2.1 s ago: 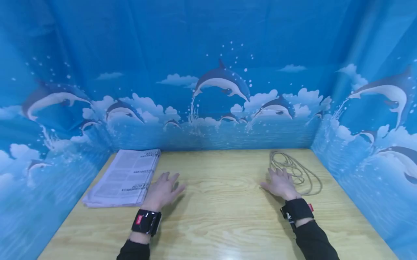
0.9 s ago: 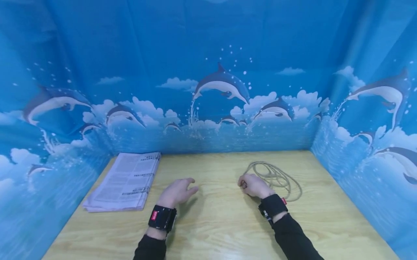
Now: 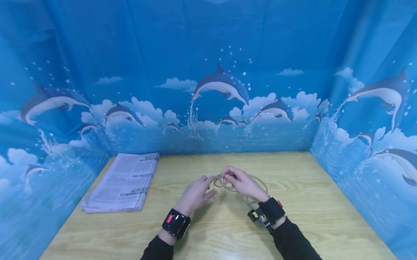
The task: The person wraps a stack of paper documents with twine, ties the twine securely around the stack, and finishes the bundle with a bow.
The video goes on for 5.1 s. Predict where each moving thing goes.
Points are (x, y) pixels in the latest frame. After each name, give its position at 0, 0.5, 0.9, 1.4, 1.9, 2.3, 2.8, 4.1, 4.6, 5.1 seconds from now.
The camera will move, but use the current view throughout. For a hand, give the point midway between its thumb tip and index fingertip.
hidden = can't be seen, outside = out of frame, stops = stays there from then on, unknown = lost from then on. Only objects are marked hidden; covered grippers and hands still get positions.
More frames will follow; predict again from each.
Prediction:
beige twine: (235, 186) (235, 182) (219, 184) (211, 196) (219, 189) (219, 188) (220, 190) (210, 189) (216, 196) (218, 197)
left hand: (215, 186) (207, 186) (167, 166) (132, 168) (173, 175) (192, 198) (187, 197) (130, 170) (150, 176) (161, 174)
right hand: (222, 178) (241, 164) (284, 152) (295, 157) (253, 171) (234, 190) (238, 189) unknown

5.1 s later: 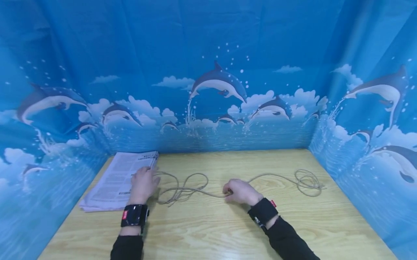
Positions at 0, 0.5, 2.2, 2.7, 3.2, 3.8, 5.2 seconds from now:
beige twine: (216, 196) (212, 196) (210, 175) (214, 181) (218, 182) (217, 185) (228, 194)
left hand: (159, 173) (178, 195) unknown
right hand: (224, 199) (215, 199) (295, 160) (263, 167) (260, 180) (291, 180) (250, 175)

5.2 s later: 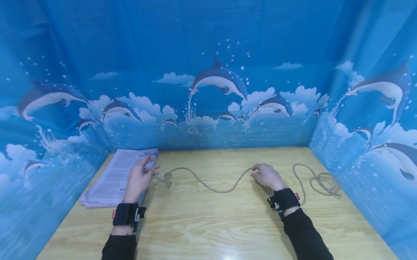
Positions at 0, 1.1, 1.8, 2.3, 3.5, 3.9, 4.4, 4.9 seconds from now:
beige twine: (228, 191) (245, 172) (246, 171) (246, 170) (245, 165) (245, 165) (233, 164) (235, 164)
left hand: (149, 162) (188, 159) (176, 164) (196, 167) (200, 170) (195, 171) (176, 165) (179, 168)
right hand: (250, 173) (193, 175) (204, 166) (201, 169) (200, 171) (203, 167) (239, 151) (239, 153)

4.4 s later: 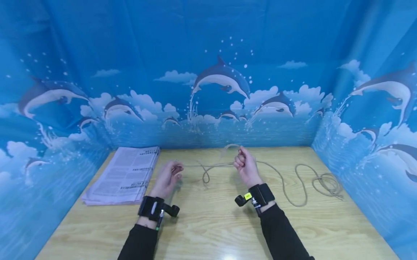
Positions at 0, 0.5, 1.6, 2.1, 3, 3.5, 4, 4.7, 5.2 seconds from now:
beige twine: (235, 164) (236, 164) (240, 161) (240, 177) (226, 190) (228, 187) (228, 189) (225, 202) (224, 195)
left hand: (177, 164) (180, 167) (167, 171) (157, 175) (88, 201) unknown
right hand: (241, 150) (240, 152) (263, 166) (275, 180) (277, 182) (253, 188) (253, 191) stops

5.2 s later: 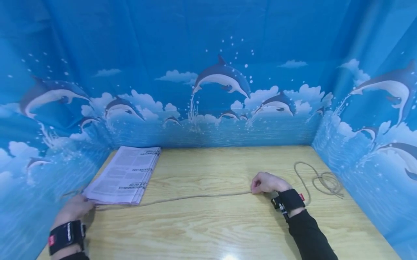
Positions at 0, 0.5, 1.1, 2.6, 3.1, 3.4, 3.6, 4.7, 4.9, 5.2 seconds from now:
stack of printed papers: (126, 176) (126, 176) (126, 176) (134, 176) (135, 175) (134, 174) (133, 172) (178, 175) (188, 176) (202, 175)
left hand: (90, 201) (87, 189) (111, 184) (108, 194) (113, 185) (112, 183) (108, 181) (159, 183) (169, 181) (181, 177)
right hand: (252, 192) (244, 185) (220, 187) (156, 199) (154, 199) (154, 196) (153, 188) (194, 178) (204, 173) (217, 173)

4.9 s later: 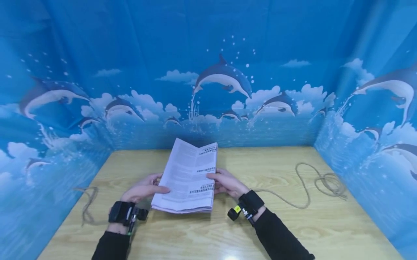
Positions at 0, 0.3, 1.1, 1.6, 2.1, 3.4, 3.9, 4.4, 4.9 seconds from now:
beige twine: (261, 190) (261, 190) (261, 190) (261, 190) (245, 186) (245, 182) stops
stack of printed papers: (188, 178) (203, 177) (216, 191) (215, 190) stops
left hand: (170, 182) (181, 179) (195, 190) (192, 189) (187, 192) (183, 186) (191, 185) (183, 183) (175, 177)
right hand: (205, 174) (218, 174) (231, 182) (233, 182) (241, 187) (241, 183) (242, 183) (242, 182) (250, 176)

